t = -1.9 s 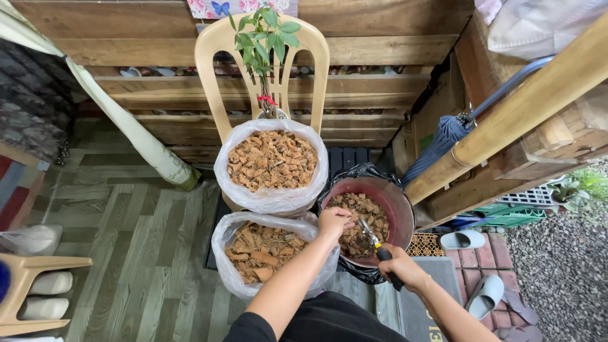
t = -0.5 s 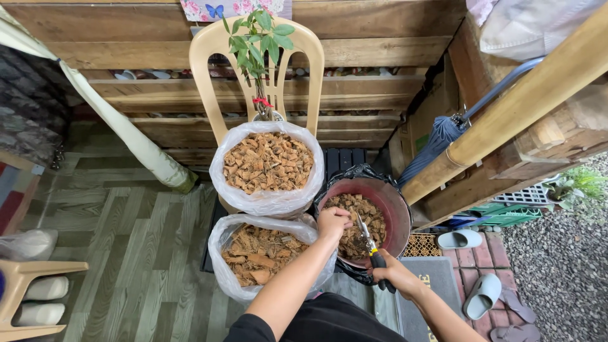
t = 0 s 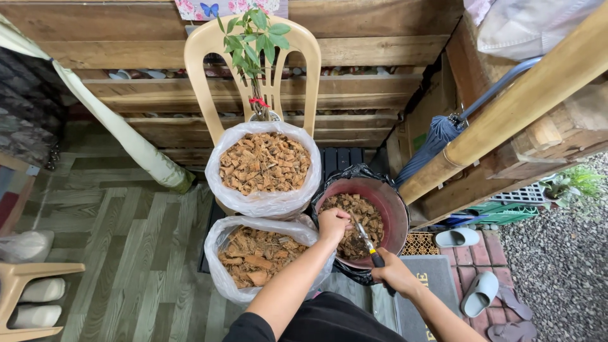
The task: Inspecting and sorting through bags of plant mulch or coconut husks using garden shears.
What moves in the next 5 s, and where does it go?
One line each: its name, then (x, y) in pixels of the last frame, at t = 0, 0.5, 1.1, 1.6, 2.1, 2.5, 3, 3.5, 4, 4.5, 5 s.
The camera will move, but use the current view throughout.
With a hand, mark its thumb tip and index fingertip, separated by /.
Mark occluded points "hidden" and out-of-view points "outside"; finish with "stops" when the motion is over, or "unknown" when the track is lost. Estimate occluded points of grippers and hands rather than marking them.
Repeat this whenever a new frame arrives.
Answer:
garden shears with black and yellow handles: (371, 248) (367, 251) (364, 249) (360, 233) (333, 246) (312, 241) (301, 241) (302, 241) (300, 228) (296, 205) (289, 200)
broad tan coconut husk chunk: hidden hidden hidden hidden hidden (269, 237) (282, 233) hidden hidden hidden hidden
fibrous coconut husk piece: hidden hidden hidden hidden hidden hidden hidden hidden (276, 236) (263, 162) (275, 164)
left hand: (348, 220)/(349, 217) (348, 222)/(350, 219) (342, 225)/(347, 222) (291, 238)/(303, 241) (253, 259)/(263, 252) (261, 243)/(258, 240) (274, 236)/(283, 232) (276, 247)/(279, 241) (272, 231)/(274, 227) (251, 156)/(256, 154) (262, 156)/(270, 158)
right hand: (374, 276)/(374, 265) (371, 279)/(367, 261) (366, 274)/(365, 266) (378, 258)/(353, 247) (347, 268)/(337, 262) (331, 271)/(313, 264) (311, 273)/(302, 266) (311, 273)/(301, 265) (308, 259)/(296, 249) (300, 237)/(288, 223) (288, 231)/(284, 215)

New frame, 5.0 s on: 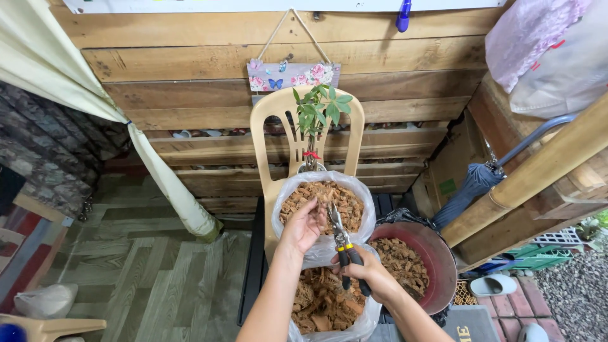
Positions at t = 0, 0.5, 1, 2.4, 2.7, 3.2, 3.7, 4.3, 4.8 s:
left hand: (310, 199)/(317, 201) (312, 207)/(313, 197) (313, 205)/(313, 203) (315, 208)/(316, 206) (313, 208)/(313, 206) (316, 205)/(315, 203) (321, 207)/(320, 206) (319, 209)/(319, 207) (316, 206)/(314, 199)

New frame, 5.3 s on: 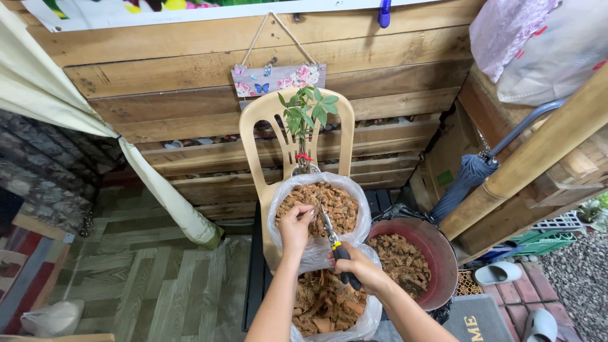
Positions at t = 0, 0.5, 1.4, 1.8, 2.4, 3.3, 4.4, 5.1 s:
garden shears with black and yellow handles: (333, 239) (334, 238) (343, 236) (335, 238) (335, 239) (332, 242) (334, 243) (351, 233)
fibrous coconut husk piece: (315, 211) (317, 210) (308, 200) (316, 206) (318, 212) (317, 211) hidden hidden
left hand: (312, 211)/(312, 206) (315, 210)/(313, 208) (305, 205)/(307, 199) (311, 208)/(310, 203) (317, 213)/(317, 209) (314, 212)/(313, 209) (305, 213)/(305, 206) (314, 249)/(319, 250)
right hand: (338, 267)/(330, 253) (335, 265)/(330, 252) (343, 262)/(337, 245) (340, 264)/(330, 250) (339, 270)/(331, 250) (337, 271)/(327, 250) (347, 265)/(327, 259) (358, 256)/(339, 244)

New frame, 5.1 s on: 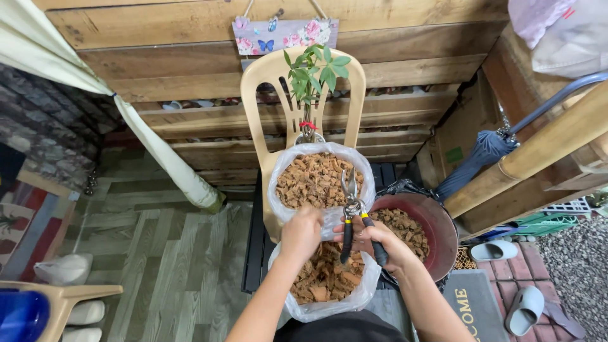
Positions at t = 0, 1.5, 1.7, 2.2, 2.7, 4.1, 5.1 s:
garden shears with black and yellow handles: (353, 209) (338, 216) (337, 215) (340, 214) (340, 214) (334, 218) (334, 220)
flat orange-brown coconut husk piece: hidden (322, 185) (319, 183) (311, 173) (317, 175) (312, 186) (319, 188)
left hand: (315, 223)/(320, 224) (321, 188)/(322, 182) (316, 187)/(319, 181) (305, 179)/(306, 168) (310, 180)/(302, 165) (313, 191)/(308, 176) (314, 188)/(314, 180)
right hand: (360, 233)/(341, 219) (341, 246)/(332, 225) (338, 243)/(333, 226) (341, 242)/(337, 216) (342, 244)/(333, 226) (337, 243)/(331, 227) (335, 249)/(329, 229)

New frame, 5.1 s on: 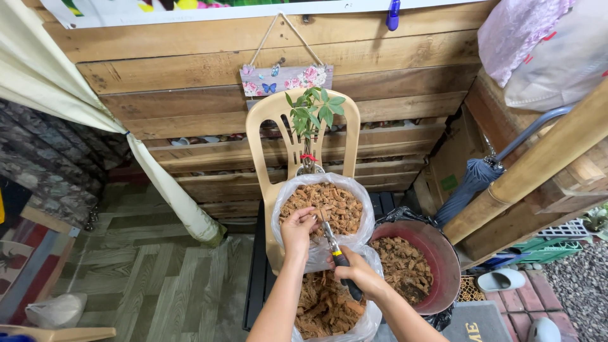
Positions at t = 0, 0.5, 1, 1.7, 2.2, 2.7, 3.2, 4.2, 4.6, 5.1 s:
garden shears with black and yellow handles: (334, 247) (334, 246) (344, 244) (350, 242) (349, 240) (343, 241) (350, 239) (341, 244) stops
thin coconut husk piece: hidden hidden hidden hidden hidden hidden (323, 283) (322, 215) (320, 220) (318, 220)
left hand: (313, 215)/(314, 208) (312, 215)/(311, 208) (302, 221)/(309, 214) (325, 302)/(326, 285) (314, 312)/(311, 306) (327, 275)/(325, 269) (322, 276)/(329, 275) (321, 215)/(322, 212) (319, 217)/(319, 216) (314, 219)/(315, 214)
right hand: (337, 275)/(330, 256) (333, 271)/(333, 262) (346, 264)/(338, 257) (350, 262)/(343, 252) (350, 263)/(342, 253) (346, 264)/(338, 255) (356, 262)/(340, 248) (346, 271)/(335, 252) (342, 271)/(336, 262) (341, 271)/(332, 259)

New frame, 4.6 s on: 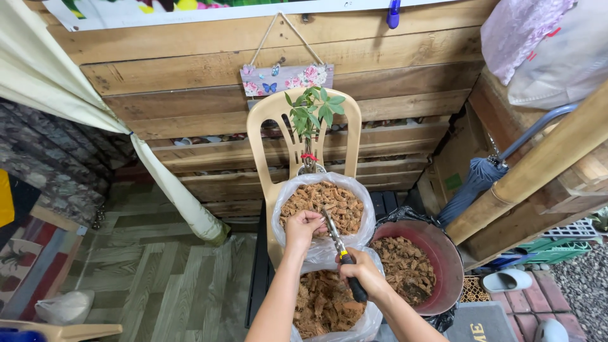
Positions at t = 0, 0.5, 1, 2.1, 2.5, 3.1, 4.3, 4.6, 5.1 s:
garden shears with black and yellow handles: (340, 247) (338, 247) (342, 244) (344, 247) (347, 242) (351, 238) (345, 247) stops
reddish-brown coconut husk strip: hidden hidden hidden hidden hidden (323, 254) (323, 213) (321, 211) (325, 216)
left hand: (321, 218)/(321, 216) (316, 219)/(317, 214) (314, 216)/(314, 211) (312, 226)/(318, 214) (323, 297)/(319, 291) (317, 258)/(322, 249) (322, 215)/(321, 208) (315, 213)/(315, 204) (319, 216)/(321, 208)
right hand: (343, 271)/(337, 263) (342, 272)/(334, 259) (345, 273)/(332, 253) (346, 269)/(337, 261) (353, 264)/(338, 251) (365, 272)/(339, 241) (345, 270)/(344, 263) (346, 277)/(338, 258) (345, 275)/(337, 253)

